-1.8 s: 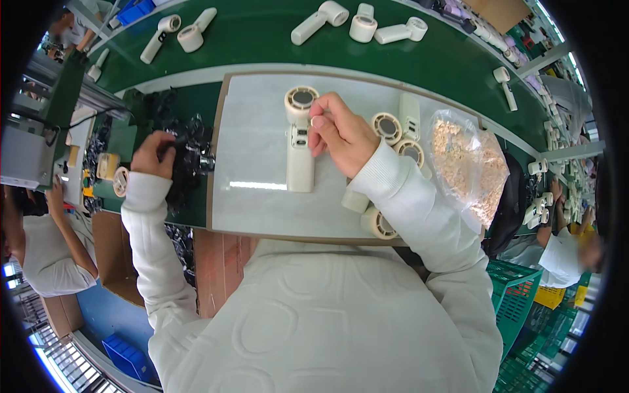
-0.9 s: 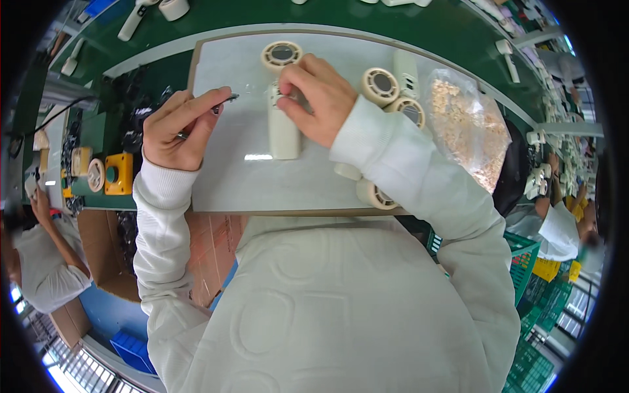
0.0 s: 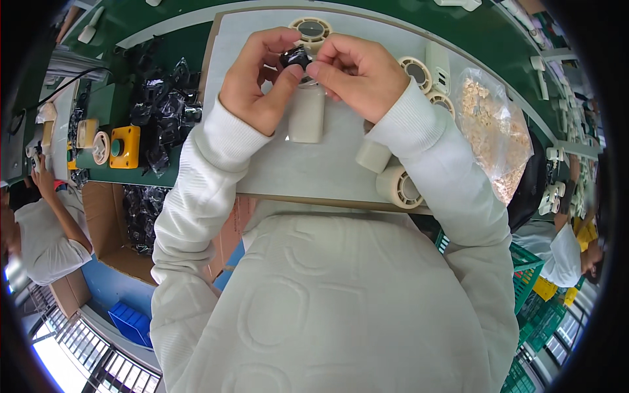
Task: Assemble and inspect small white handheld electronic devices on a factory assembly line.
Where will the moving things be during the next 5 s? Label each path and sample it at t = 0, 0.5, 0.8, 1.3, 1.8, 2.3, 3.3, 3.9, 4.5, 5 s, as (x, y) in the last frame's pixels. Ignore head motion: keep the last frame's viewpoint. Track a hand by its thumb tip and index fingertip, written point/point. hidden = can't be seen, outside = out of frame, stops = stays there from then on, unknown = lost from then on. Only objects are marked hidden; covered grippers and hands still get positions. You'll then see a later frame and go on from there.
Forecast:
white handheld fan: (308, 98) (299, 80) (299, 59) (299, 14) outside (74, 212) hidden hidden hidden hidden
black display cover: (295, 59) (299, 67) (298, 53) (298, 31) (382, 6) (73, 218) hidden hidden hidden hidden
white handheld fan: outside outside outside outside outside outside (464, 9) (395, 109) (307, 81) (307, 84)
left hand: (292, 71)/(291, 33) (290, 73)/(284, 66) (288, 59)/(290, 56) (289, 44)/(290, 10) (373, 18)/outside (67, 221)/(63, 211) (60, 165)/(53, 142) (353, 133)/(379, 74) (295, 117)/(270, 59) (172, 72)/(170, 62)
right hand: (315, 73)/(318, 72) (320, 76)/(325, 63) (309, 68)/(306, 50) (312, 43)/(309, 13) (390, 13)/outside (524, 88)/(507, 61) (454, 10)/(469, 8) (444, 142)/(431, 89) (475, 112)/(474, 107) (510, 94)/(506, 88)

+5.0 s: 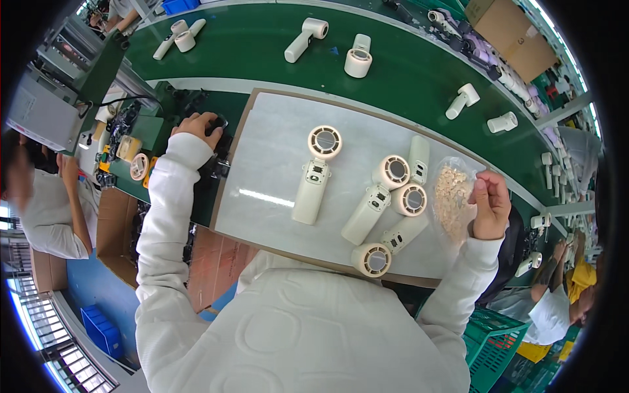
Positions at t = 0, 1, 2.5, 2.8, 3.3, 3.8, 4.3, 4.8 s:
white handheld fan: (316, 173) (316, 173) (328, 160) (327, 142) (316, 97) (241, 126) (79, 172) (105, 137)
black display cover: (216, 124) (305, 145) (330, 155) (333, 141) (326, 115) (133, 154) (81, 178) (98, 146)
left hand: (216, 127)/(215, 117) (300, 159)/(308, 144) (322, 165)/(316, 157) (324, 156)/(321, 141) (325, 134)/(318, 98) (253, 157)/(245, 130) (87, 161)/(82, 157) (106, 139)/(99, 146)
right hand: (480, 183)/(477, 177) (336, 176)/(334, 174) (340, 165)/(345, 159) (340, 154)/(337, 144) (341, 127)/(341, 96) (271, 155)/(263, 108) (500, 182)/(480, 156) (474, 224)/(472, 203)

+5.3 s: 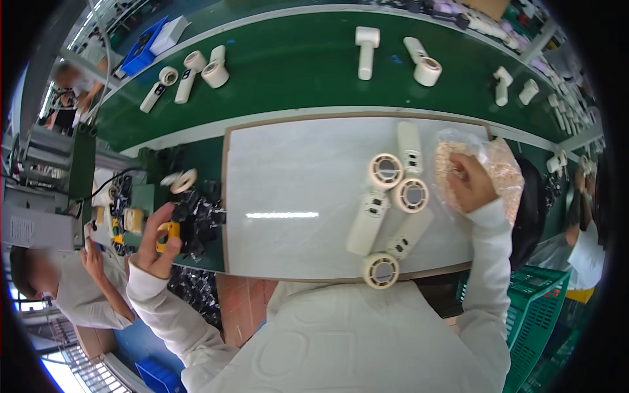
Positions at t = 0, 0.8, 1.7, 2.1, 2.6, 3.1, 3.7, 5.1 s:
round cream fan grille ring: (183, 182) hidden (288, 96) (304, 89) (311, 6) (318, 2) stops
white handheld fan: (367, 51) (367, 51) (367, 51) (367, 51) (367, 51) (367, 51) (433, 52) (295, 167)
left hand: (182, 244)/(172, 210) (349, 42)/(344, 23) (299, 77)/(302, 72) (301, 92)/(305, 85) (318, 19)/(322, 16) (352, 51)/(344, 40) (438, 78)/(434, 52) (300, 190)/(274, 156)
right hand: (454, 177)/(451, 162) (453, 161)/(452, 164) (452, 163)/(449, 159) (452, 166)/(449, 161) (451, 169)/(447, 164) (448, 167)/(447, 161) (451, 165)/(449, 159) (364, 141)/(358, 137)

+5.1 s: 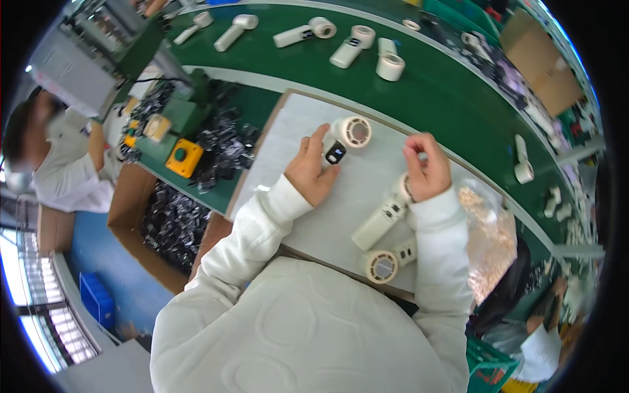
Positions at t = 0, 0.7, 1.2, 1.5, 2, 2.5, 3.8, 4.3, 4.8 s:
white handheld fan: (340, 147) (105, 129) (114, 112) hidden hidden hidden hidden hidden hidden
white handheld fan: (389, 61) (389, 61) (389, 61) (389, 61) (420, 70) (341, 148) (327, 149) stops
black display cover: hidden hidden hidden hidden hidden hidden (307, 120) (325, 140) (324, 143)
left hand: (335, 169)/(327, 130) (110, 143)/(103, 130) (116, 120)/(113, 110) (292, 106)/(299, 95) (416, 86)/(413, 67) (304, 126)/(334, 114) (302, 127)/(309, 109) (320, 145)/(321, 128) (313, 149)/(313, 134)
right hand: (410, 154)/(408, 148) (409, 159)/(404, 153) (408, 160)/(405, 155) (404, 159)/(404, 154) (393, 150)/(398, 150) (400, 153)/(397, 147) (335, 147)/(334, 139) (335, 145)/(338, 147) (339, 152)/(339, 142)

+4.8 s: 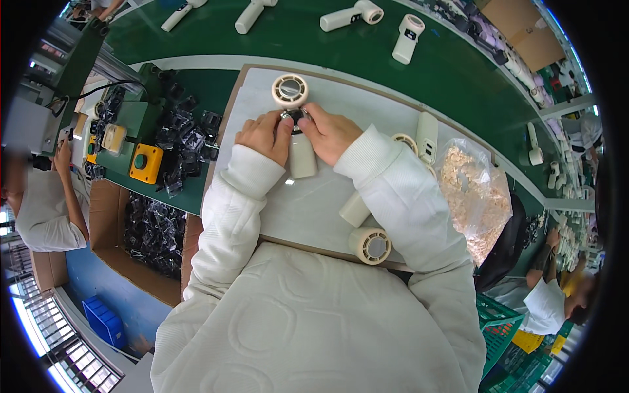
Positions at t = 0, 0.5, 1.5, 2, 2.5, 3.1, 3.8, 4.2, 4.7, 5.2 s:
white handheld fan: (296, 125) (304, 98) (210, 125) (73, 153) (100, 103) hidden hidden hidden hidden hidden
black display cover: (294, 120) (304, 103) (228, 143) (75, 157) hidden hidden hidden hidden hidden hidden
white handheld fan: (408, 38) (408, 38) (408, 38) (408, 38) (408, 38) (408, 38) (408, 38) (502, 78) (455, 19) (148, 136)
white handheld fan: (352, 16) (352, 16) (352, 16) (352, 16) (352, 16) (352, 16) (418, 43) (369, 29) (336, 43) (92, 207)
white handheld fan: (253, 14) (253, 14) (253, 14) (253, 14) (253, 14) (253, 14) (253, 14) (355, 7) (295, 14) (83, 191)
left hand: (283, 128)/(281, 112) (295, 120)/(290, 92) (200, 141)/(200, 117) (78, 160)/(66, 157) (109, 115)/(99, 109) (177, 176)/(182, 128) (396, 53)/(391, 43) (359, 47)/(340, 35) (320, 71)/(308, 60) (106, 234)/(98, 221)
right hand: (312, 128)/(311, 116) (316, 115)/(308, 90) (312, 129)/(300, 76) (436, 163)/(420, 121) (454, 205)/(453, 173) (485, 170)/(485, 157) (449, 112)/(462, 102) (451, 79)/(468, 81) (434, 61)/(437, 51) (320, 115)/(301, 73)

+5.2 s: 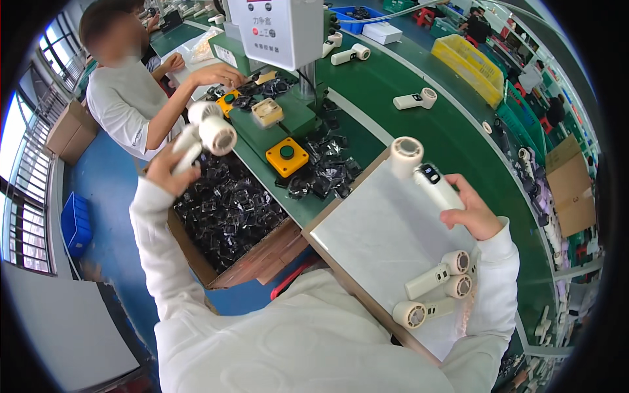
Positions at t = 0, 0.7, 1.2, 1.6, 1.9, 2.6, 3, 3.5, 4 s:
white handheld fan: (428, 177) (363, 189) (304, 139) (205, 129) (215, 81) hidden hidden hidden hidden
white handheld fan: (203, 144) (231, 81) hidden hidden hidden hidden hidden hidden hidden
white handheld fan: (196, 125) (225, 75) hidden hidden hidden hidden hidden hidden hidden
white handheld fan: (438, 275) (438, 275) (438, 275) (438, 275) (438, 275) (438, 275) (443, 273) (445, 239) (445, 239)
left hand: (196, 177)/(194, 160) (235, 87)/(231, 76) (285, 152)/(294, 135) (197, 135)/(202, 125) (208, 86)/(207, 79) (252, 139)/(261, 129) (418, 297)/(441, 291) (402, 228)/(418, 211) (349, 169)/(351, 162)
right hand: (442, 216)/(437, 183) (383, 233)/(382, 197) (299, 189)/(319, 151) (313, 249)/(299, 218) (385, 271)/(375, 237) (479, 306)/(480, 300) (473, 298)/(475, 293) (486, 298)/(485, 293) (460, 238)/(459, 232)

